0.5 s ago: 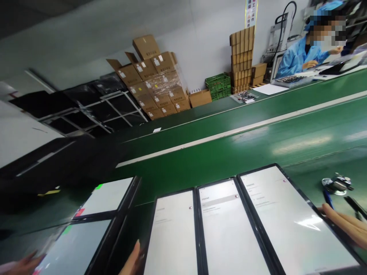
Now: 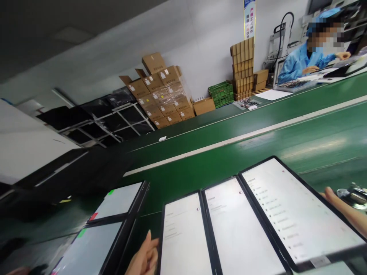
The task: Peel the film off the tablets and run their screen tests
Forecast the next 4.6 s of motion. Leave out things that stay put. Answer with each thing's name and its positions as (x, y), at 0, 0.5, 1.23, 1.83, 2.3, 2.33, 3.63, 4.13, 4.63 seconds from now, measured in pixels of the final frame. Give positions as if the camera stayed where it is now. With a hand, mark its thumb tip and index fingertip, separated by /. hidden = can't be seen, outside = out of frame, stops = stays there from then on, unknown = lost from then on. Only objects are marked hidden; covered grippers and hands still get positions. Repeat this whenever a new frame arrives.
black tray of three tablets: (238, 228) (283, 160) stops
clear screen film: hidden (294, 242) (294, 242) (306, 248) (314, 259) (313, 259) (265, 171) (264, 169) (262, 169)
left hand: (152, 225)/(157, 245) (170, 164)/(171, 170) outside outside outside outside (235, 193)/(235, 192) outside/(235, 272) outside

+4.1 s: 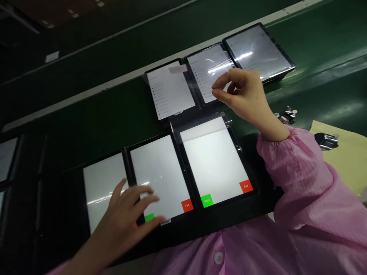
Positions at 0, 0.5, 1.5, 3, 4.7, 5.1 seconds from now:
clear screen film: (198, 99) (195, 97) (217, 162) stops
clear screen film: (161, 177) (161, 177) (164, 147) (160, 186) stops
clear screen film: (105, 187) (105, 187) (105, 187) (105, 187) hidden outside
left hand: (158, 209)/(157, 199) (140, 226)/(146, 230) (127, 137)/(121, 143) (116, 155)/(125, 152) unknown
right hand: (212, 93)/(212, 93) (211, 93)/(211, 95) (187, 208)/(187, 197) (181, 270)/(182, 251) (177, 147)/(172, 134) unknown

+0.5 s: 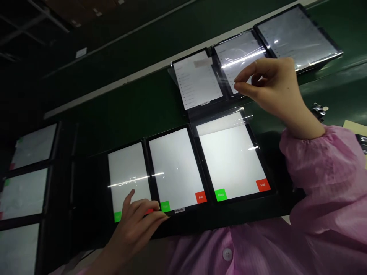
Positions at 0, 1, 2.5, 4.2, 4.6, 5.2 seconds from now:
clear screen film: (213, 90) (232, 157) stops
clear screen film: (176, 170) (178, 140) (176, 176) stops
clear screen film: (129, 180) (129, 180) (129, 180) hidden (110, 214) (145, 185)
left hand: (156, 210)/(161, 215) (147, 127)/(142, 132) (136, 144)/(143, 141) unknown
right hand: (233, 85)/(234, 87) (206, 198)/(203, 188) (198, 255)/(196, 239) (193, 140)/(187, 127) unknown

